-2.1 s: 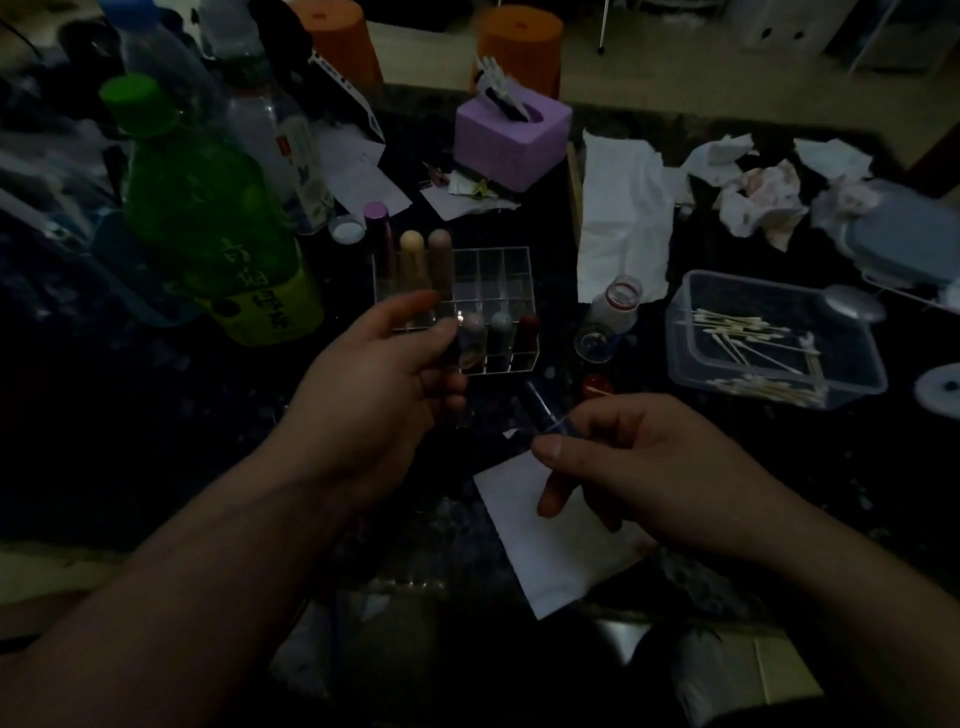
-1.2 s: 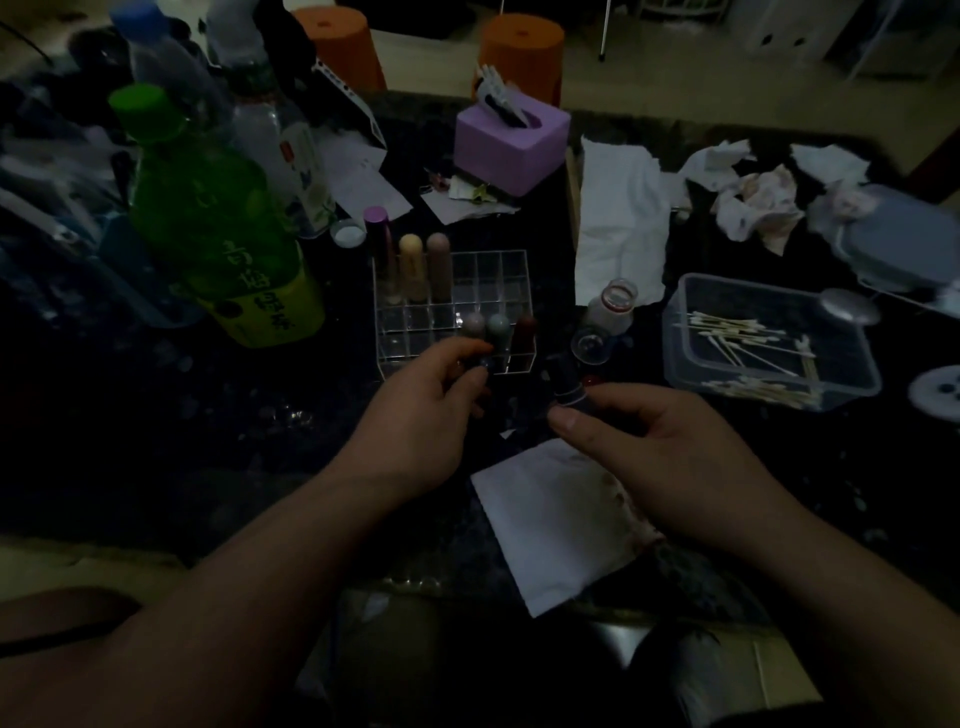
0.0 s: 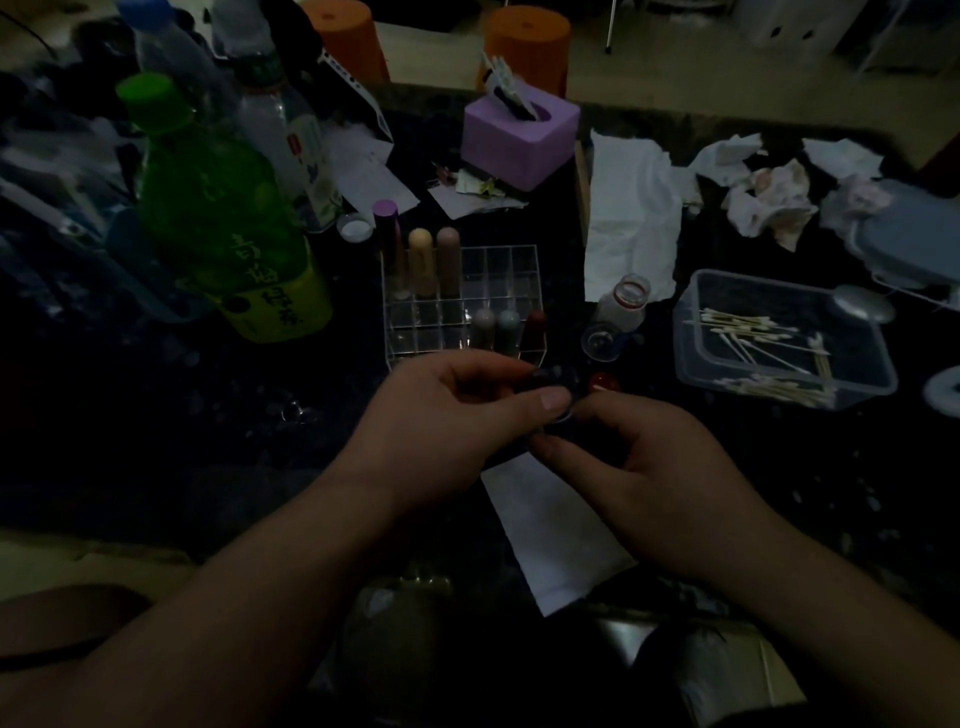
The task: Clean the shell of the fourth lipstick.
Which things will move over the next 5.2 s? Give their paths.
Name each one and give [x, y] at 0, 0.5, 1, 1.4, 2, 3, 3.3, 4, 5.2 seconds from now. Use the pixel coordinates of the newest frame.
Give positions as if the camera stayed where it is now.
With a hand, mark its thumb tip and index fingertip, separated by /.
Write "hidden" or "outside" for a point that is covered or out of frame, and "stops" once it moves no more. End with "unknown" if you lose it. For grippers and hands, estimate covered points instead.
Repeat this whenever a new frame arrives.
dark blue lipstick tube: [557, 408] [552, 405] [559, 411] [554, 415] [536, 396] [562, 411] [578, 431] [610, 438] [640, 489]
white tissue with lipstick stains: [558, 533] [558, 533] [558, 533] [558, 533] [558, 533] [563, 529] [630, 525] [664, 520] [669, 526]
left hand: [565, 402]/[550, 376] [554, 386]/[556, 376] [561, 390]/[570, 378] [561, 382]/[569, 386] [538, 364]/[555, 369] [603, 456]/[567, 426] [609, 503]/[602, 466] [624, 504]/[624, 481] [658, 559]/[652, 518]
right hand: [538, 436]/[530, 432] [543, 434]/[539, 431] [534, 436]/[558, 440] [536, 444]/[530, 451] [538, 433]/[519, 440] [616, 481]/[633, 485] [698, 501]/[685, 482] [649, 443]/[644, 452] [644, 545]/[636, 489]

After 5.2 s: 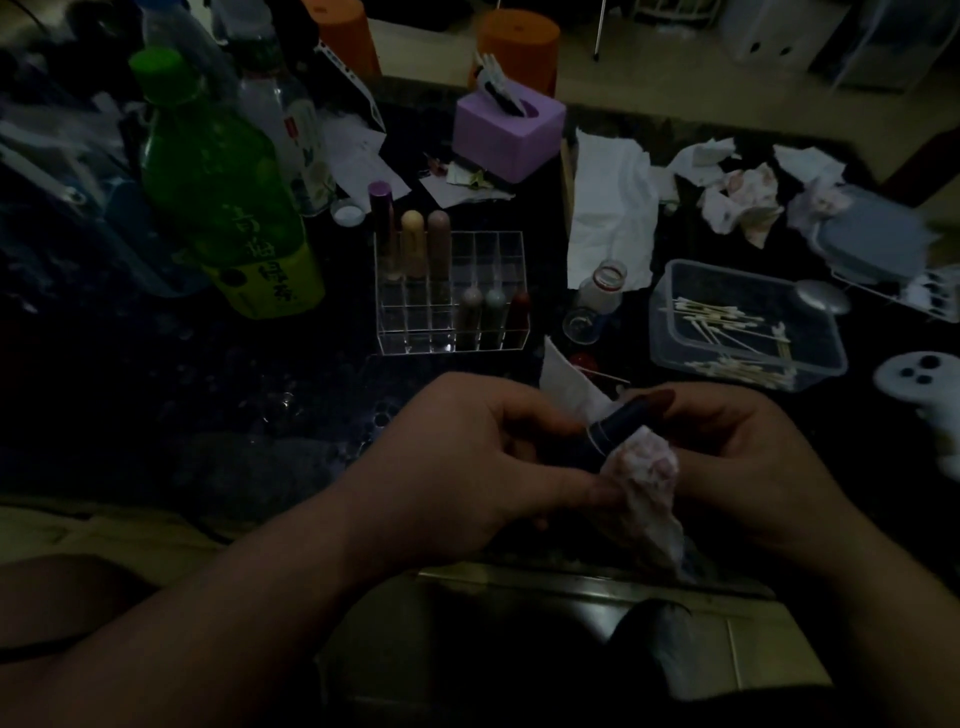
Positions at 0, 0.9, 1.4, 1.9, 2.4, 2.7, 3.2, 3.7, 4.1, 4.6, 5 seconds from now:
dark blue lipstick tube: [607, 432] [609, 431] [621, 430] [632, 415] [636, 412] [638, 416] [637, 417] [624, 411] [627, 425] stops
white tissue with lipstick stains: [633, 468] [641, 468] [650, 456] [660, 441] [662, 442] [666, 446] [664, 449] [648, 438] [649, 449] stops
left hand: [622, 491]/[617, 457] [609, 488]/[581, 465] [625, 489]/[613, 443] [624, 470]/[608, 419] [627, 469]/[602, 415] [603, 413]/[626, 441] [614, 421]/[631, 438] [598, 447]/[593, 403] [598, 435]/[614, 440] [583, 433]/[592, 435] [593, 445]/[622, 424]
right hand: [609, 477]/[604, 431] [620, 454]/[605, 418] [621, 465]/[632, 414] [627, 448]/[645, 401] [654, 434]/[649, 398] [650, 442]/[651, 397] [652, 439]/[648, 403] [645, 441]/[650, 391] [636, 460]/[648, 404] [621, 462]/[644, 410] [637, 442]/[642, 411]

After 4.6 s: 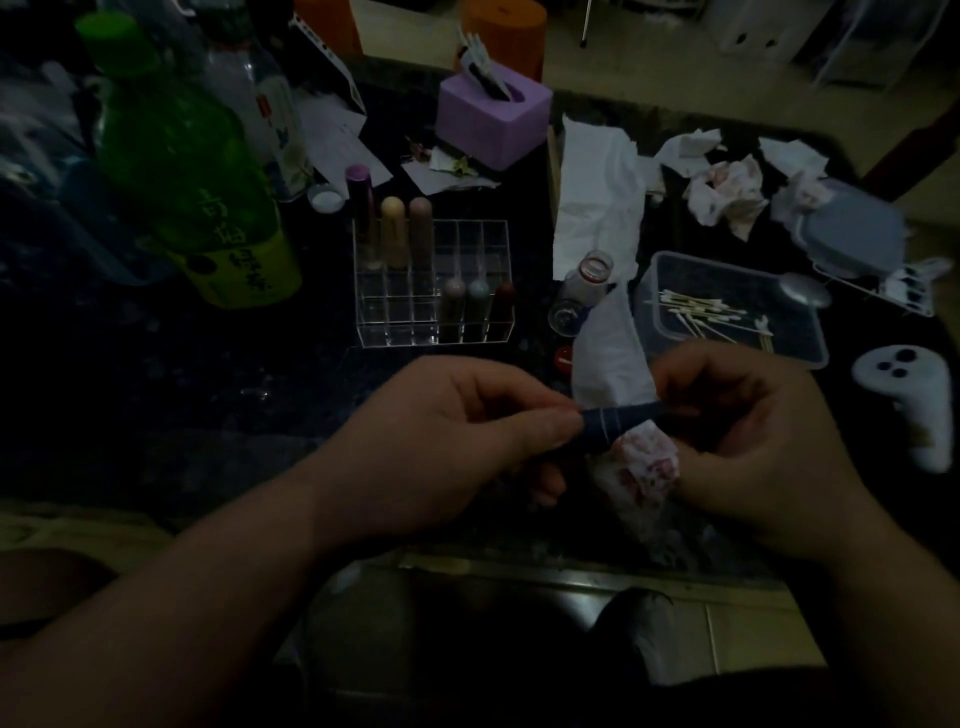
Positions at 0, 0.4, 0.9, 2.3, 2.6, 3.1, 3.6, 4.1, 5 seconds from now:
dark blue lipstick tube: [612, 423] [609, 422] [604, 416] [592, 437] [589, 407] [581, 408] [577, 401] [511, 357] [494, 321]
white tissue with lipstick stains: [633, 450] [630, 448] [638, 448] [633, 454] [616, 433] [600, 435] [597, 432] [605, 404] [562, 464]
left hand: [567, 432]/[577, 433] [578, 443]/[607, 422] [575, 438]/[588, 392] [573, 460]/[599, 434] [582, 460]/[604, 439] [593, 479]/[576, 460] [581, 463]/[595, 464] [534, 406]/[532, 383] [507, 355]/[498, 326]
right hand: [607, 463]/[631, 408] [623, 442]/[629, 410] [644, 429]/[640, 403] [634, 430]/[632, 412] [616, 424]/[589, 390] [592, 405]/[578, 406] [568, 407]/[589, 435] [627, 371]/[558, 361] [573, 437]/[563, 427]

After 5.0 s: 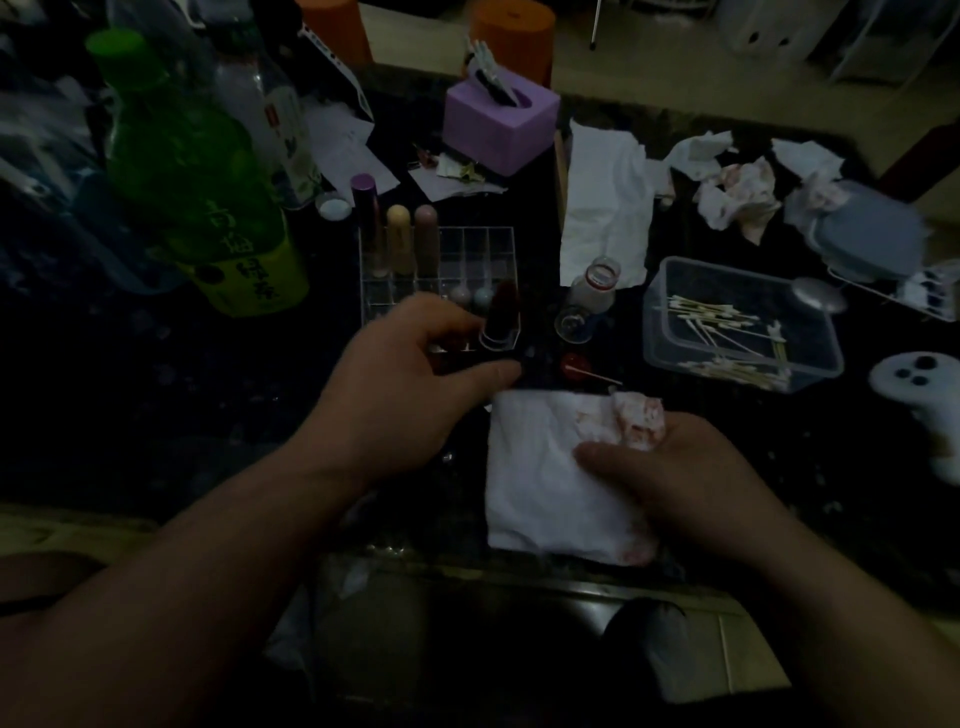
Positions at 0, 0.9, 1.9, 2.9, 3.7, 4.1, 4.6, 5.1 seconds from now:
dark blue lipstick tube: [498, 330] [483, 357] stops
dark blue lipstick cap: hidden [454, 373] [467, 400] [541, 404] [524, 416] [547, 423] [533, 415] [539, 433]
white tissue with lipstick stains: [567, 474] [571, 481] [588, 506] [572, 473] [549, 528] [585, 493] [571, 539] [583, 501]
left hand: [511, 365]/[502, 335] [493, 381]/[481, 342] [479, 399]/[485, 392] [529, 391]/[546, 407] [531, 433]/[517, 406] [552, 449]/[527, 448] [560, 407]/[521, 462] [548, 378]/[525, 484]
right hand: [579, 448]/[569, 437] [577, 451]/[568, 446] [577, 432]/[575, 434] [570, 420]/[562, 426] [536, 455]/[510, 432] [545, 447]/[546, 455] [554, 444]/[520, 447] [548, 443]/[557, 480]

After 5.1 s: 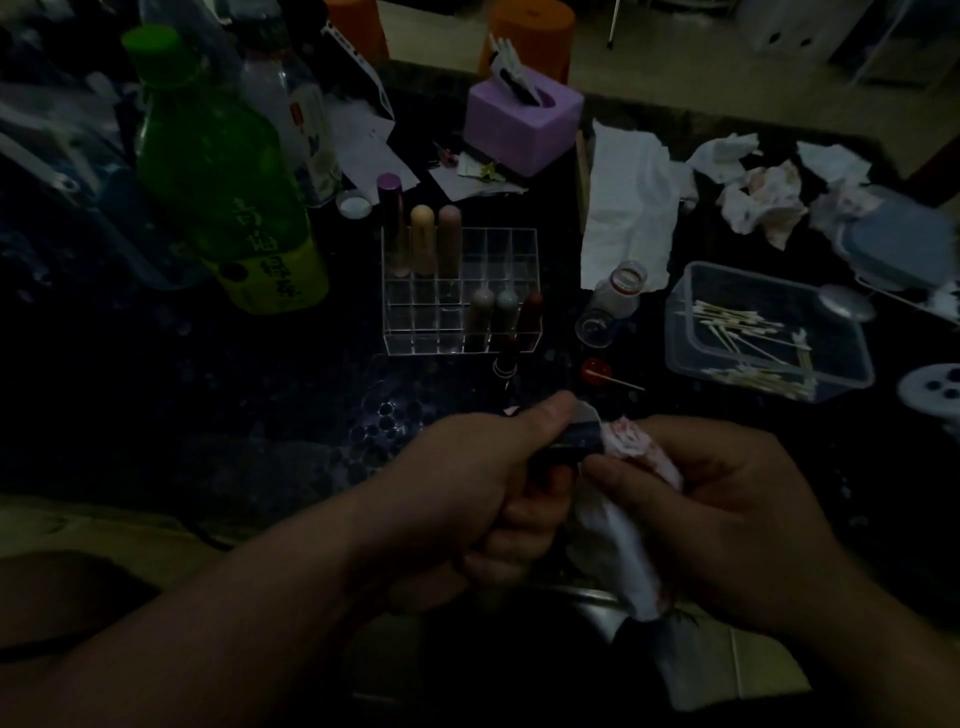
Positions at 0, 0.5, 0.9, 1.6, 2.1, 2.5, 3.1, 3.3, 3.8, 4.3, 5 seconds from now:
dark blue lipstick cap: [571, 441] [578, 427] [585, 426] [562, 447] [567, 442] [560, 435] [535, 404] [507, 401] [484, 407] [492, 405] [512, 442]
white tissue with lipstick stains: [618, 513] [618, 529] [611, 520] [604, 515] [613, 536] [602, 528] [594, 487] [589, 483] [571, 515] [553, 510] [555, 492]
left hand: [583, 386]/[557, 493] [612, 442]/[569, 438] [591, 405]/[562, 468] [569, 405]/[560, 485] [590, 445]/[562, 456] [569, 421]/[537, 470] [528, 400]/[567, 454] [523, 393]/[528, 411] [472, 387]/[485, 440] [493, 374]/[495, 439] [519, 457]/[519, 430]
right hand: [583, 453]/[590, 491] [619, 425]/[582, 433] [589, 434]/[588, 454] [588, 433]/[580, 458] [599, 434]/[580, 466] [596, 430]/[575, 452] [637, 395]/[563, 395] [658, 404]/[606, 388] [623, 456]/[613, 460] [600, 438]/[603, 454] [645, 404]/[688, 424]

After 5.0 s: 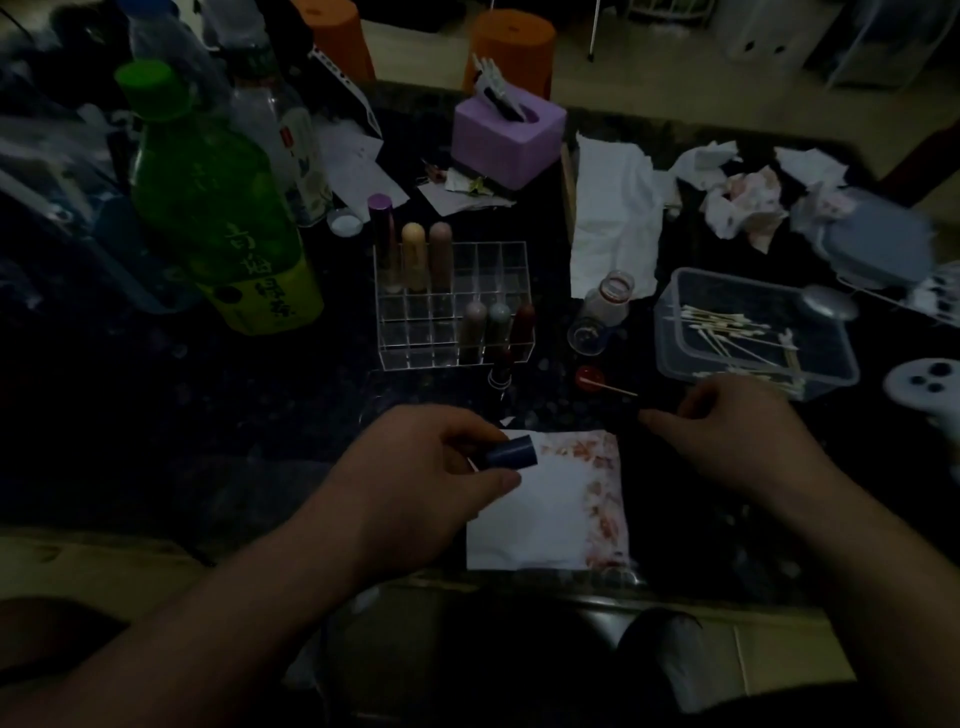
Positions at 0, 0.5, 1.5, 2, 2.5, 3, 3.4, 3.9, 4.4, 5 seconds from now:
dark blue lipstick cap: [509, 453] [514, 432] [505, 398] [513, 392] [539, 419] [536, 418] [535, 419] [541, 425] [547, 422] [556, 414]
wooden cotton swab: [609, 387] [615, 379] [622, 350] [612, 334] [621, 389] [595, 405] [598, 416] [605, 411] [611, 424] [627, 422]
left hand: [516, 468]/[515, 442] [518, 433]/[531, 436] [501, 369]/[516, 391] [511, 378]/[537, 390] [546, 398]/[555, 424] [540, 398]/[548, 422] [542, 397]/[546, 425] [547, 404]/[553, 431] [549, 408]/[564, 413] [543, 432]/[572, 398]
right hand: [638, 410]/[681, 428] [611, 382]/[614, 368] [623, 350]/[615, 350] [627, 340]/[623, 334] [614, 397]/[605, 381] [595, 423]/[593, 424] [596, 427]/[591, 436] [602, 424]/[599, 426] [599, 437]/[612, 458] [607, 435]/[615, 454]

